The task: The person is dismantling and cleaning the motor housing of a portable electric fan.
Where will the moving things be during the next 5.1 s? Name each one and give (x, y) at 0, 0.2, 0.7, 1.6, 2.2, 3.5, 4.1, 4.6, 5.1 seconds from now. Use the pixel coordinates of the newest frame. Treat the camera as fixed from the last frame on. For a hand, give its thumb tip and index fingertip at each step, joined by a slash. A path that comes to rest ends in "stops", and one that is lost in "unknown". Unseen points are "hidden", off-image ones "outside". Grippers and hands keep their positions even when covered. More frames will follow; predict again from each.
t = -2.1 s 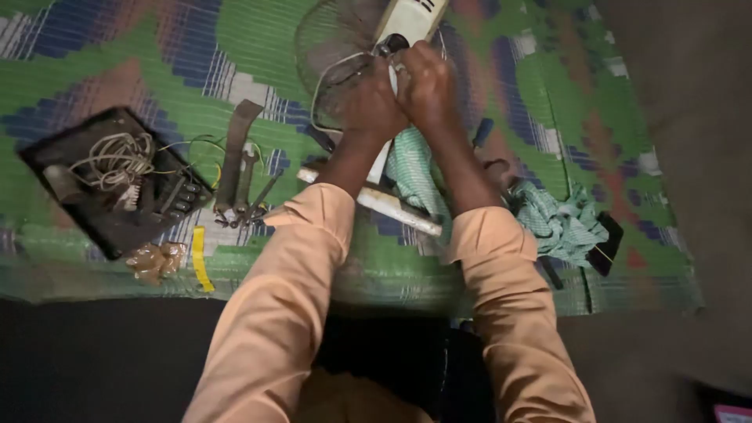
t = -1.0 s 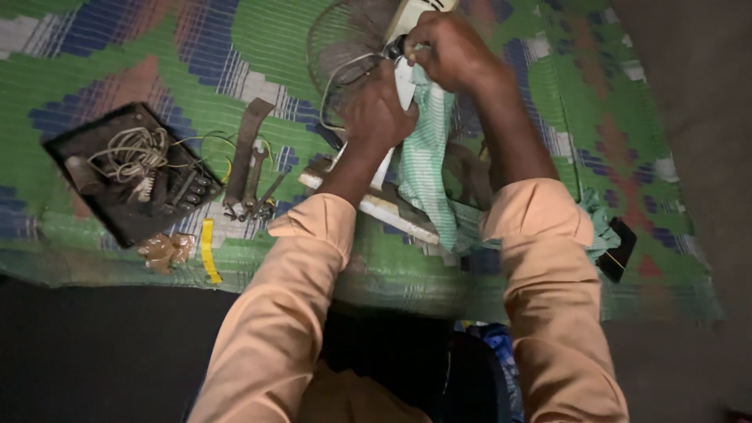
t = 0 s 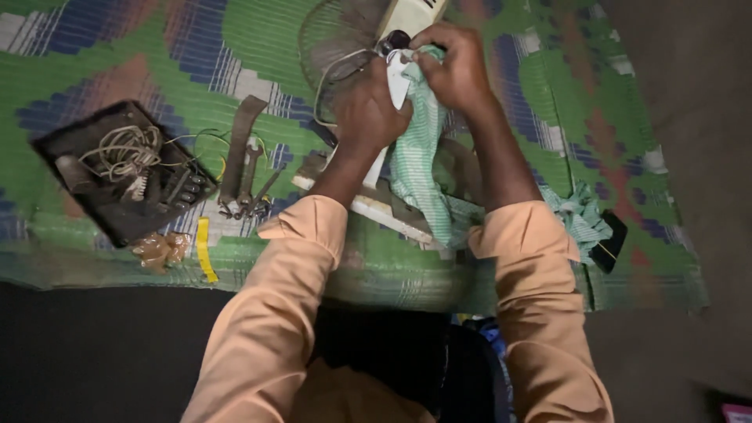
green checkered cloth: (421, 170) (419, 168) (418, 170) (420, 167) (416, 172) (415, 178) (412, 178) (415, 182) (417, 186)
right hand: (416, 57)/(415, 46) (418, 55)/(412, 50) (400, 49)/(399, 43) (421, 50)/(418, 40) (411, 56)/(416, 52) (410, 61)/(402, 48) (415, 62)/(413, 52) (413, 68)/(403, 57) (412, 69)/(403, 53)

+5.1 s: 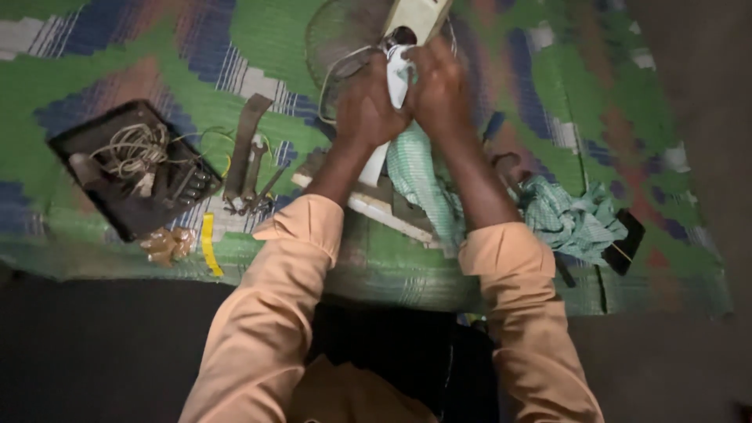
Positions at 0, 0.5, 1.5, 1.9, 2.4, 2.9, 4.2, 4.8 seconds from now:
white fan stand with switch base: (369, 179) (372, 167) (371, 170) (381, 193) (403, 181) (393, 193) (393, 193) (387, 194)
green checkered cloth: (423, 182) (524, 220) (534, 221) (544, 197) (552, 164) (548, 172) (574, 170) (550, 194)
left hand: (412, 88)/(387, 62) (381, 80)/(387, 75) (375, 84)/(377, 85) (388, 127)/(372, 101) (426, 162)/(415, 127) (426, 162)/(405, 133) (416, 165)/(400, 136) (415, 157)/(392, 130)
right hand: (418, 65)/(408, 50) (396, 120)/(390, 109) (396, 160)/(379, 149) (453, 156)/(452, 150) (446, 138)/(447, 132) (445, 114)/(443, 103) (737, 101)/(718, 96) (400, 192)/(407, 185)

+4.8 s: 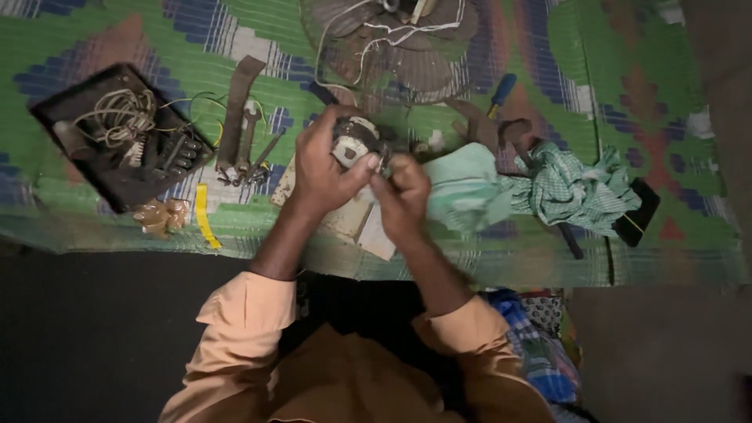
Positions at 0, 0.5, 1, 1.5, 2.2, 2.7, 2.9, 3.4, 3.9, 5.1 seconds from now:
green checkered cloth: (535, 188) (529, 209) (523, 202) (513, 202) (521, 204) (521, 203) (518, 198) (515, 204) (541, 201) (536, 196)
black-handled screwdriver: (325, 96) hidden hidden hidden hidden hidden hidden hidden hidden (384, 140)
left hand: (378, 153)/(356, 118) (366, 132)/(351, 108) (367, 133)/(349, 106) (374, 135)/(352, 104) (370, 136)/(351, 106) (371, 133)/(350, 104) (367, 132)/(347, 104) (367, 135)/(347, 105) (366, 132)/(346, 105) (361, 146)/(338, 104)
right hand: (373, 178)/(381, 170) (378, 177)/(366, 173) (368, 217)/(357, 215) (358, 237)/(349, 227) (380, 199)/(380, 189) (393, 183)/(386, 179) (380, 204)/(375, 201) (376, 220)/(373, 217) (460, 171)/(459, 166) (391, 152)/(393, 143)

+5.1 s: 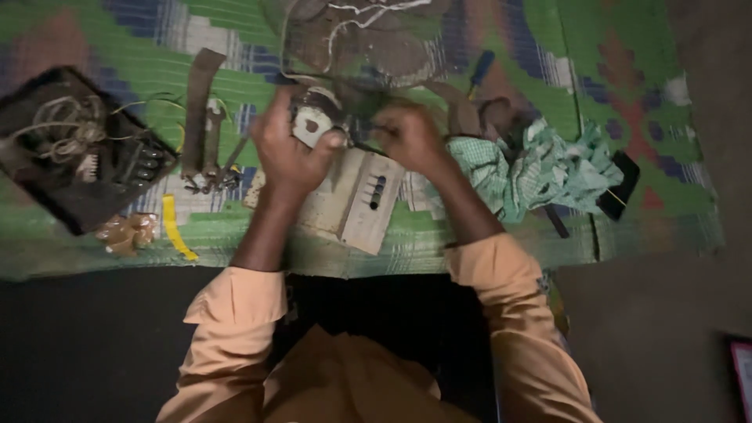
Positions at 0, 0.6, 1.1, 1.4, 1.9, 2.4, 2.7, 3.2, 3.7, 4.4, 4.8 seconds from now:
black-handled screwdriver: (367, 125) (385, 99) (432, 170) (415, 182) (410, 196) (417, 171) (419, 172) (416, 186) (417, 180) (411, 192) (409, 195)
left hand: (342, 133)/(314, 90) (342, 131)/(318, 97) (343, 137)/(319, 98) (343, 137)/(320, 96) (343, 135)/(316, 96) (342, 134)/(317, 94) (338, 133)/(315, 96) (343, 137)/(316, 95) (338, 132)/(314, 91) (337, 141)/(311, 99) (324, 135)/(301, 101)
right hand: (375, 136)/(377, 126) (404, 110)/(400, 99) (391, 171)/(394, 165) (384, 176)/(384, 172) (381, 178)/(380, 180) (386, 159)/(387, 161) (385, 165)/(385, 167) (381, 176)/(384, 176) (377, 175)/(381, 173) (384, 179)/(382, 179) (376, 185)/(379, 185)

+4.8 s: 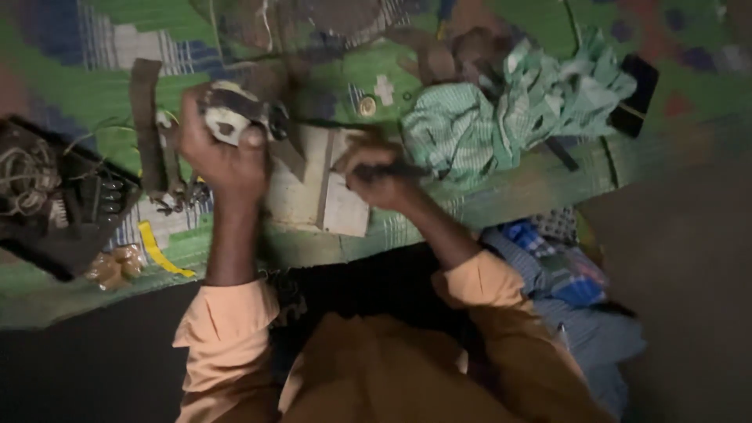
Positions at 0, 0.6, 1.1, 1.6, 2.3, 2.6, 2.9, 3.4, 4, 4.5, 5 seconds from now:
white fan stand with switch base: (286, 167) (290, 155) (289, 161) (302, 161) (275, 103) (272, 97) (272, 95) (268, 89) stops
black-handled screwdriver: (383, 172) (387, 183) (383, 170) (407, 202) (402, 101) (411, 76) (375, 91) (369, 127) (369, 87) (365, 87) (364, 136)
left hand: (251, 133)/(230, 94) (307, 160)/(228, 104) (302, 163)/(255, 122) (320, 164)/(252, 110) (287, 92)/(229, 59) (281, 85)/(217, 47) (279, 86)/(230, 38) (281, 87)/(228, 52) stops
right hand: (346, 166)/(348, 166) (349, 177)/(354, 182) (344, 171)/(349, 174) (364, 182)/(372, 184) (352, 91)/(361, 90) (351, 79)/(358, 74) (333, 93)/(334, 88) (327, 124)/(330, 121) (324, 86)/(330, 87) (326, 89)/(329, 89) (330, 142)/(334, 138)

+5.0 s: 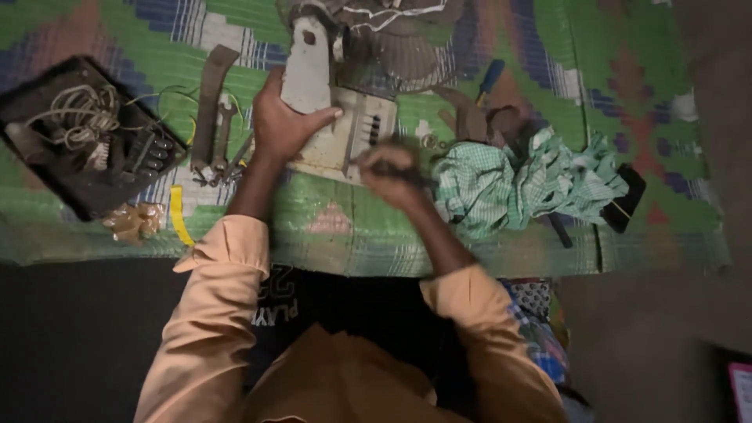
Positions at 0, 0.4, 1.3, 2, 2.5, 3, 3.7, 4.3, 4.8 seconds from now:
black-handled screwdriver: (395, 172) (394, 178) (396, 184) (393, 201) (391, 184) (392, 152) (387, 183) (386, 134) (383, 129)
right hand: (363, 170)/(368, 167) (360, 172)/(369, 171) (364, 175)/(367, 173) (359, 184)/(366, 184) (364, 157)/(368, 161) (367, 134)/(372, 131) (360, 154)/(366, 157) (367, 119)/(370, 119) (365, 112)/(366, 111)

